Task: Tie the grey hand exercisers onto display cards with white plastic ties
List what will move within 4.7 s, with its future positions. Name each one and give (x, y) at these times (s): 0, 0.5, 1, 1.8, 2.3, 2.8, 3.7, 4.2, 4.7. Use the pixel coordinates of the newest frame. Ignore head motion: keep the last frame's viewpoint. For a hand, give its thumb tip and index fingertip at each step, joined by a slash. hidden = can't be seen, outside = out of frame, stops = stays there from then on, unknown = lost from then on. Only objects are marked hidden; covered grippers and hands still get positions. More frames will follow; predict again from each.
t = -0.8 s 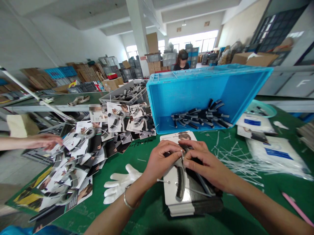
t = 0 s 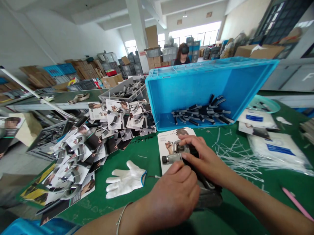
grey hand exerciser: (183, 157) (179, 161) (179, 160) (181, 161) (180, 161) (179, 160) (177, 155) (82, 118) (99, 130)
printed display card: (181, 163) (183, 169) (181, 171) (183, 170) (182, 170) (182, 170) (182, 163) (86, 120) (105, 138)
white plastic tie: (158, 177) (176, 178) (177, 176) (180, 173) (179, 172) (179, 174) (172, 178) hidden hidden
left hand: (199, 192)/(195, 193) (172, 180)/(172, 176) (174, 180)/(176, 172) (178, 175)/(179, 172) (176, 173)/(177, 171) (175, 178)/(180, 175) (171, 181)/(171, 169) (91, 144)/(81, 140) (111, 132)/(106, 132)
right hand: (183, 152)/(180, 146) (184, 192)/(184, 186) (182, 176)/(181, 179) (184, 173)/(189, 178) (183, 172)/(189, 177) (182, 175)/(184, 177) (180, 183)/(178, 187) (231, 154)/(229, 154) (216, 155)/(219, 155)

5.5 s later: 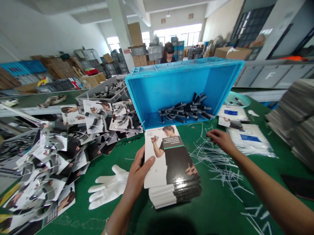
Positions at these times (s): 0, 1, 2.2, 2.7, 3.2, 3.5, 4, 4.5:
printed display card: (168, 155) (149, 163) hidden hidden (144, 168) (163, 175) (162, 176) (146, 169)
white plastic tie: (206, 134) (181, 113) (149, 156) (148, 149) (143, 162) (142, 148) (150, 133) (149, 134)
left hand: (152, 157)/(148, 143) (133, 166)/(130, 151) unknown
right hand: (206, 134)/(207, 135) (179, 113)/(176, 115) (146, 156)/(140, 161) (150, 150)/(143, 151) (145, 146)/(142, 145) (146, 142)/(144, 141) (139, 149)/(142, 152) (140, 142)/(145, 143)

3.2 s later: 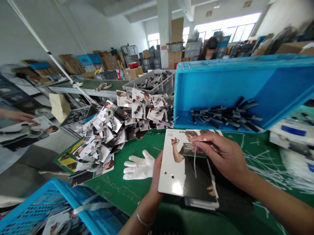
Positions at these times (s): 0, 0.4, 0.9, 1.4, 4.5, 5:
printed display card: (186, 163) (209, 177) (203, 176) (181, 164) (180, 161) (180, 161)
white plastic tie: (195, 157) (199, 143) (210, 131) (205, 131) (183, 154) (183, 154)
right hand: (199, 142)/(196, 140) (205, 139)/(202, 137) (198, 143)/(198, 147) (194, 137)/(197, 139) (188, 156)/(183, 155) (188, 155)/(182, 154)

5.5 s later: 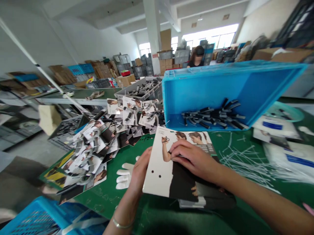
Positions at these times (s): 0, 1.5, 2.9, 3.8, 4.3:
printed display card: (173, 163) (187, 160) (188, 162) (189, 164) (188, 165)
white plastic tie: hidden (237, 121) (186, 145) (177, 145) (165, 156)
right hand: (174, 158)/(172, 160) (222, 125)/(221, 126) (167, 144)/(166, 146) (166, 151)/(165, 152) (167, 151)/(163, 153)

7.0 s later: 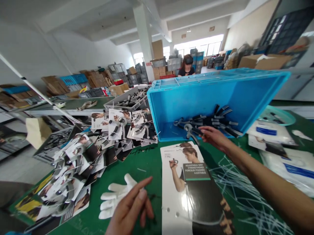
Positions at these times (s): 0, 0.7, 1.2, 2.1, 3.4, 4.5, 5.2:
grey hand exerciser: (193, 132) (189, 193) (190, 203) (190, 200) (189, 202) (189, 203) (189, 205)
white plastic tie: hidden (172, 175) (185, 190) (186, 185) (185, 182) stops
left hand: (146, 191)/(151, 180) (172, 184)/(177, 174) (183, 176)/(188, 174) (186, 180)/(190, 180) (183, 178)/(187, 179) (186, 180)/(187, 180) (185, 182)/(187, 182)
right hand: (201, 131)/(198, 131) (221, 201)/(202, 187) (191, 202)/(188, 205) (186, 191)/(189, 199) (186, 194)/(190, 202) (187, 193)/(189, 201) (187, 189)/(189, 196)

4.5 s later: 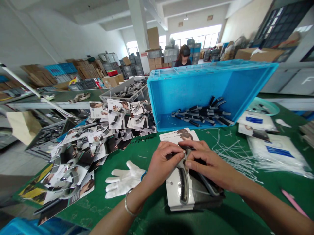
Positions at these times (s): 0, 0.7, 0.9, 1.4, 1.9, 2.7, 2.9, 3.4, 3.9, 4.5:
printed display card: (188, 174) (188, 174) (188, 174) (188, 174) (188, 174) (188, 174) (188, 174) (183, 167) stops
grey hand exerciser: (188, 168) (188, 169) (188, 169) (192, 162) (186, 167) (179, 163) (179, 163) (179, 159) stops
white plastic tie: (191, 190) (191, 190) (191, 190) hidden hidden (182, 185) (182, 173) (181, 168) stops
left hand: (185, 154)/(186, 154) (185, 154)/(186, 155) (185, 152)/(184, 152) (190, 172)/(194, 174) (192, 193)/(178, 169) (165, 184)/(170, 178) (165, 182)/(167, 185) (175, 173)/(178, 168) (175, 173)/(176, 168) (174, 172)/(173, 161)
right hand: (186, 162)/(188, 169) (186, 159)/(188, 165) (186, 165)/(189, 168) (187, 157)/(184, 152) (192, 160)/(191, 162) (186, 186)/(182, 190) (186, 176)/(183, 176) (186, 175)/(186, 182) (184, 175)/(182, 180) (182, 174)/(180, 179)

